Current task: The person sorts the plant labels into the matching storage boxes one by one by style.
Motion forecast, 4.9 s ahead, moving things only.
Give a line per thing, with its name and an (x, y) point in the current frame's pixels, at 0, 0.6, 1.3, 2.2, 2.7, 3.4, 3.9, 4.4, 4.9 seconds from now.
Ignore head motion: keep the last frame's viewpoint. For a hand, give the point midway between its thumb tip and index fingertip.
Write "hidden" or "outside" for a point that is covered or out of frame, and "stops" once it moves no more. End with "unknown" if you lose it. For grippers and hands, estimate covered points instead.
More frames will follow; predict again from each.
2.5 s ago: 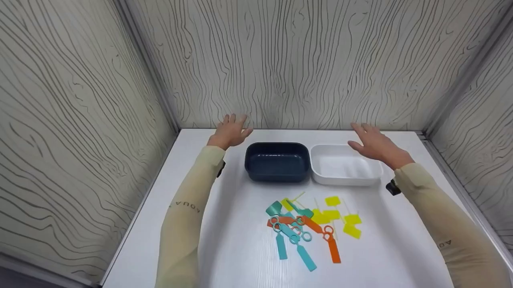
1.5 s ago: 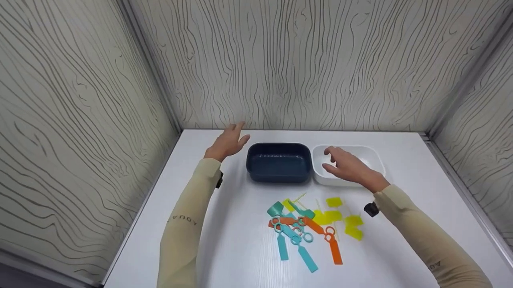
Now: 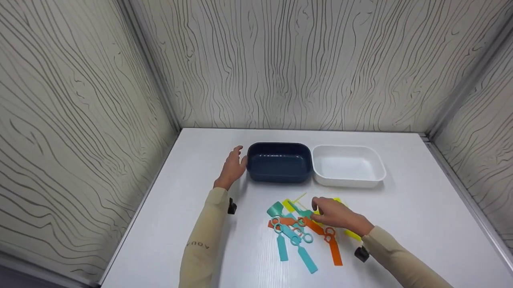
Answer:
orange ring-top plant label: (315, 227) (315, 227) (310, 222) (312, 217) (322, 196) (331, 168) (331, 159) (324, 170) (324, 170)
left hand: (251, 158) (251, 166) (253, 169) stops
right hand: (317, 220) (316, 232) (314, 230) (317, 226) (325, 204) (338, 176) (339, 167) (336, 161) (327, 171)

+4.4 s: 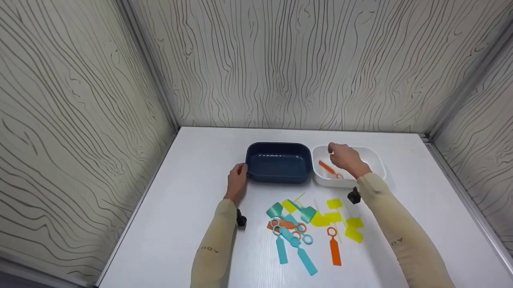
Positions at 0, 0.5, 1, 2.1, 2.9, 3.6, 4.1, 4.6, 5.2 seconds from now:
orange ring-top plant label: (288, 225) (288, 225) (288, 225) (284, 224) (283, 224) (283, 218) (293, 201) (307, 184) (323, 168)
right hand: (336, 162) (327, 172) (306, 195) (291, 230) (291, 230) (292, 225) (301, 209) (315, 192) (332, 176)

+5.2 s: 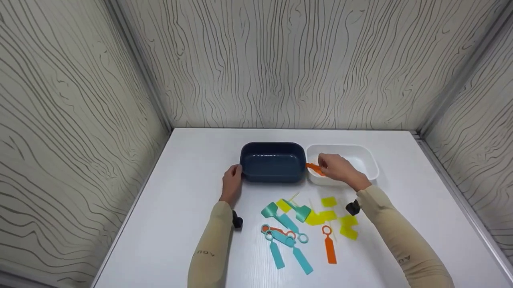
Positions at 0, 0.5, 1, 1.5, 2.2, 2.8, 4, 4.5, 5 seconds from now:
right hand: (326, 175) (334, 172) (327, 174) (310, 190) (294, 211) (280, 238) (272, 243) (274, 241) (277, 241)

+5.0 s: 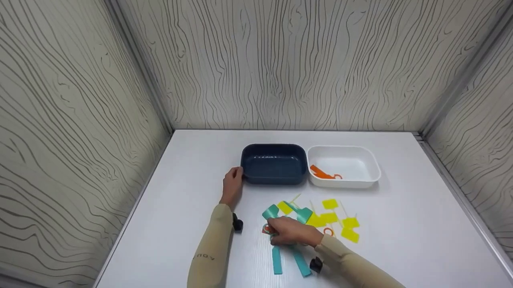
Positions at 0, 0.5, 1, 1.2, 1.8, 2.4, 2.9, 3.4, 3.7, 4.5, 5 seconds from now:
teal ring-top plant label: (277, 257) (278, 250) (288, 226) (288, 217) (308, 194) (326, 169) (334, 160) (331, 170) stops
right hand: (278, 244) (282, 237) (292, 218) (294, 213) (313, 188) (336, 165) (345, 157) (342, 165) (332, 174) (309, 216) (301, 239)

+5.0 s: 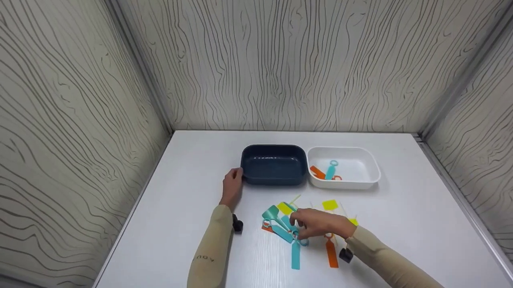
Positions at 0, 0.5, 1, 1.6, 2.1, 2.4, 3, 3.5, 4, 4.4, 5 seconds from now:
teal ring-top plant label: (296, 252) (296, 252) (292, 250) (286, 227) (305, 212) (312, 198) (339, 169) (348, 166) (347, 177) stops
right hand: (301, 240) (298, 243) (299, 238) (299, 227) (310, 208) (321, 193) (348, 167) (356, 162) (359, 162) (346, 168) (301, 203)

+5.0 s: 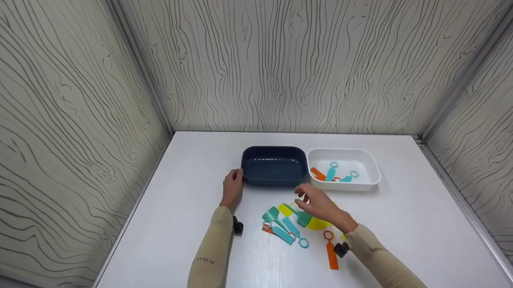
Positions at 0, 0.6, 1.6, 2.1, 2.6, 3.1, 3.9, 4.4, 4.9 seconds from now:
teal ring-top plant label: (280, 232) (280, 232) (277, 231) (275, 226) (290, 207) (314, 183) (337, 161) (341, 171) (341, 171)
right hand: (301, 204) (285, 229) (283, 239) (281, 233) (295, 215) (320, 192) (343, 170) (349, 164) (344, 172)

